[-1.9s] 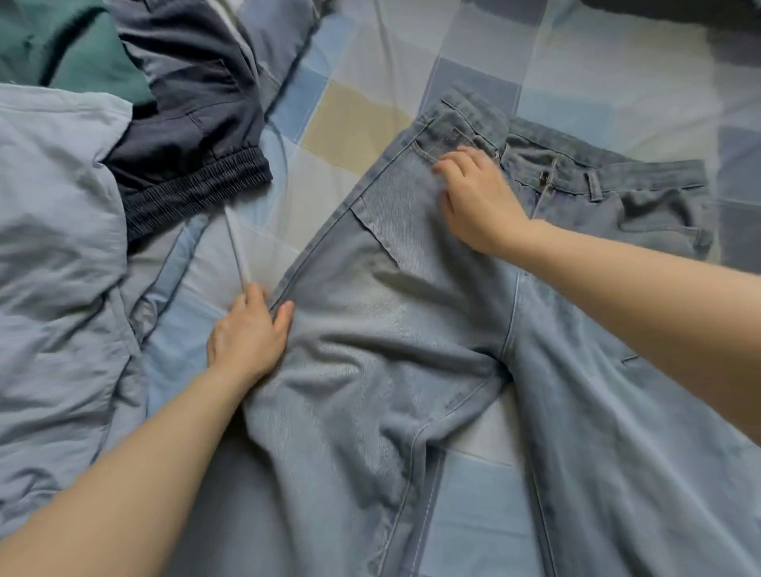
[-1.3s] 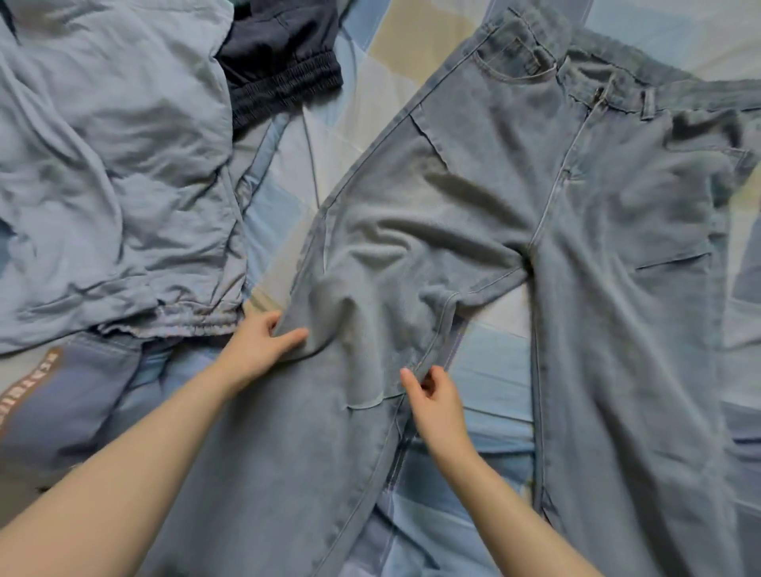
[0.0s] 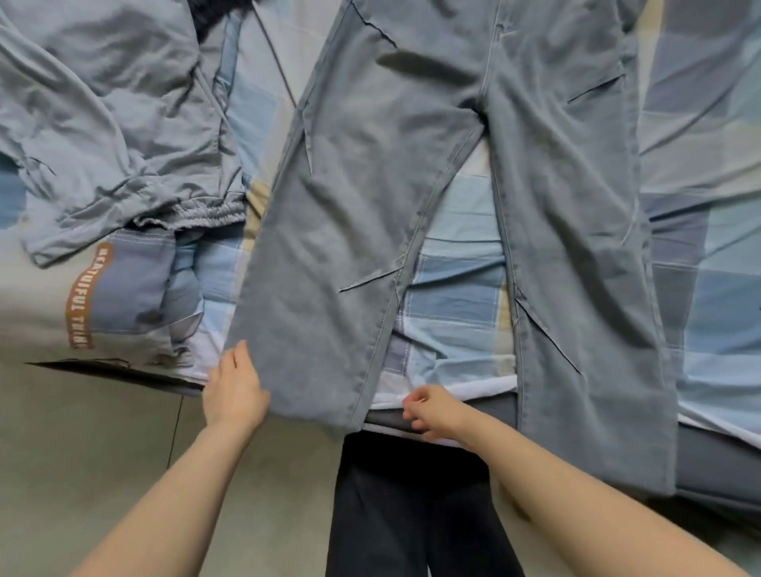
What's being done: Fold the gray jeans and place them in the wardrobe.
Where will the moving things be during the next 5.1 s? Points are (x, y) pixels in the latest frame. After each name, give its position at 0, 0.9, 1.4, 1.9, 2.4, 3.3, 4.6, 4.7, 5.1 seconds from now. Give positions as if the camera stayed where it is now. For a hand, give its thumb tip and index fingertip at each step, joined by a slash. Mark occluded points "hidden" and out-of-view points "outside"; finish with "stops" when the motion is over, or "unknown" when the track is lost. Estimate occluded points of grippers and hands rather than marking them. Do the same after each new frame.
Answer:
gray jeans: (464, 137) (525, 144) (496, 151) (488, 139) (462, 134) (405, 153) (388, 156) (389, 154) (385, 169)
left hand: (258, 390)/(244, 352) (541, 379)/(536, 375) (455, 379)/(441, 363) (600, 274)/(564, 222) (515, 212)/(513, 218) (360, 111)/(351, 118) (294, 113)/(292, 121) (294, 110)/(291, 118) (307, 121)/(296, 126)
right hand: (407, 409)/(407, 412) (630, 392)/(612, 390) (626, 364)/(625, 367) (602, 185)/(554, 205) (558, 89)/(562, 98) outside (479, 80)/(478, 97) (495, 78)/(490, 95) (489, 104)/(492, 119)

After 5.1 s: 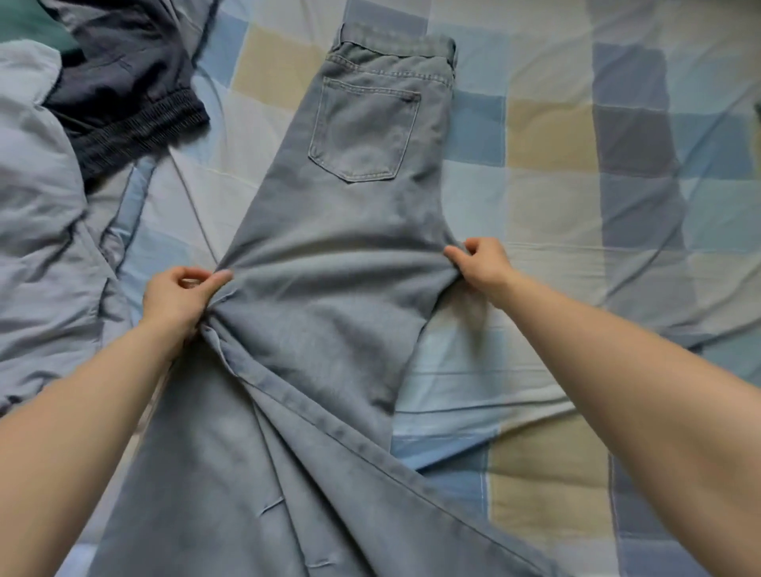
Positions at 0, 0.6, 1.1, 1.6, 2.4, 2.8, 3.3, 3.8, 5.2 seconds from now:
gray jeans: (327, 321) (320, 347) (271, 380) (271, 391) (267, 404) (263, 410) (247, 448) (228, 528) (292, 365)
left hand: (228, 271)/(214, 276) (271, 387)/(263, 397) (191, 507)/(200, 483) outside outside outside outside outside (104, 432)/(100, 444)
right hand: (443, 246)/(449, 261) (372, 492)/(394, 453) outside outside outside/(344, 556) outside outside outside (467, 502)/(454, 481)

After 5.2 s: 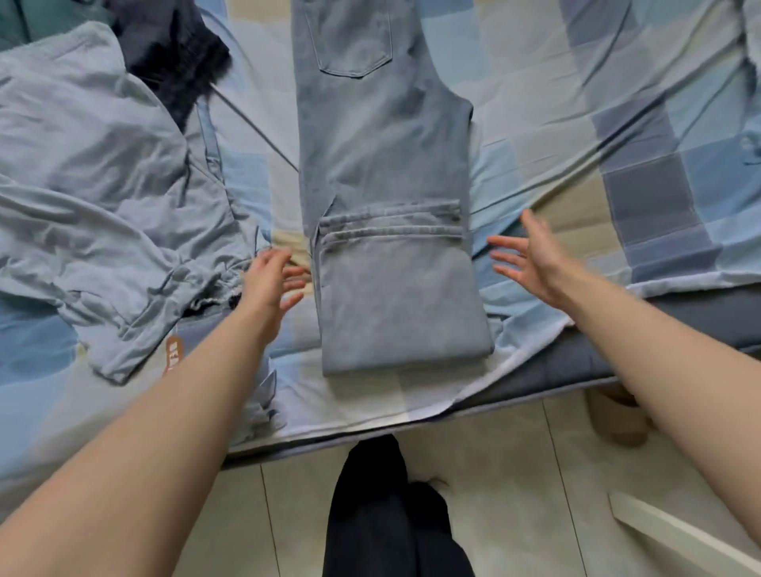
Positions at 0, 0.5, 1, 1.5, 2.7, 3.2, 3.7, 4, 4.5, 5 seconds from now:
gray jeans: (390, 173) (382, 177) (385, 185) (385, 186) (387, 184) (390, 204) (393, 230) (390, 228) (394, 225) (383, 229)
left hand: (295, 252)/(296, 259) (345, 358)/(342, 349) (335, 388)/(316, 358) (326, 394)/(333, 374) (351, 271)/(345, 272) (355, 326)/(354, 321) (342, 312)/(321, 281) (445, 261)/(436, 231) (433, 290)/(433, 292) (428, 242)/(425, 219)
right hand: (522, 213)/(509, 217) (467, 328)/(466, 331) (475, 349)/(491, 352) (490, 368)/(479, 346) (463, 213)/(473, 229) (476, 315)/(470, 311) (497, 300)/(503, 308) (499, 236)/(493, 235) (441, 245)/(457, 248) (468, 217)/(470, 229)

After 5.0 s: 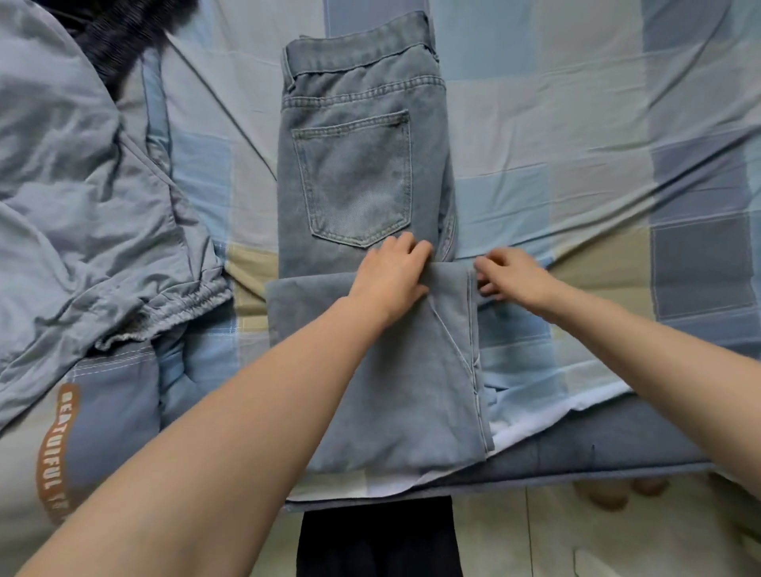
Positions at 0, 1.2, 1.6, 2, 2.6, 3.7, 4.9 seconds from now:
gray jeans: (369, 262) (375, 248) (360, 163) (370, 224) (386, 320) hidden hidden
left hand: (422, 287)/(423, 255) (300, 291)/(312, 293) (288, 224)/(291, 233) (299, 302)/(307, 304) (312, 317)/(281, 303) (403, 521)/(391, 462) unknown
right hand: (478, 261)/(476, 276) (474, 293)/(488, 296) (443, 185)/(453, 215) (472, 259)/(461, 259) (472, 302)/(499, 267) outside unknown

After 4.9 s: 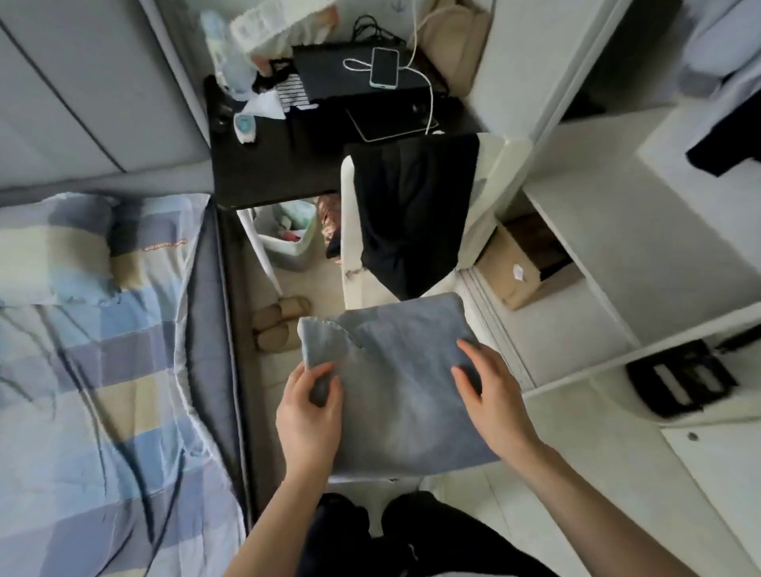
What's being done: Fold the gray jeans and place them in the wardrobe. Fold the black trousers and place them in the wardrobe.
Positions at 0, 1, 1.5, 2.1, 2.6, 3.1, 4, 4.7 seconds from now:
gray jeans: (398, 387) (597, 274) (656, 276) (663, 278) (666, 284) (636, 282) stops
left hand: (337, 381)/(334, 366) (578, 228)/(592, 220) (588, 250)/(613, 247) (599, 264)/(623, 263) (580, 279)/(612, 266) (560, 282)/(572, 274) (383, 315)/(385, 303) (382, 190)/(360, 197)
right hand: (454, 372)/(458, 344) (665, 269)/(678, 263) (669, 302)/(682, 305) (648, 306)/(652, 296) (620, 322)/(653, 307) (580, 313)/(592, 292) (445, 266)/(438, 245) (461, 157)/(465, 160)

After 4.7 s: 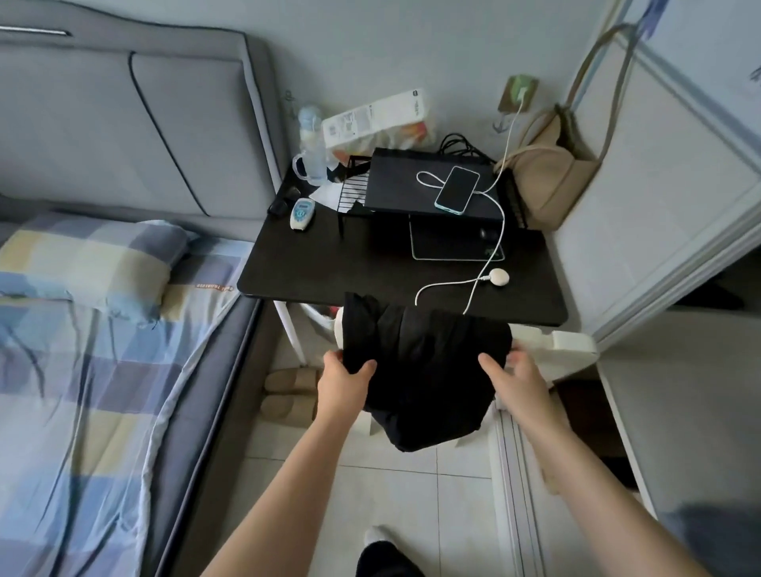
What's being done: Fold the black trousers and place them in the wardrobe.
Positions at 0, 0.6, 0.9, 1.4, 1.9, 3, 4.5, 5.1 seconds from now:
black trousers: (426, 369) (330, 386) (106, 442) outside outside outside outside outside
left hand: (369, 361)/(348, 354) (234, 329)/(237, 335) (124, 440)/(87, 378) outside unknown
right hand: (480, 355)/(489, 355) (369, 301)/(370, 288) (135, 371)/(99, 344) outside outside outside outside outside

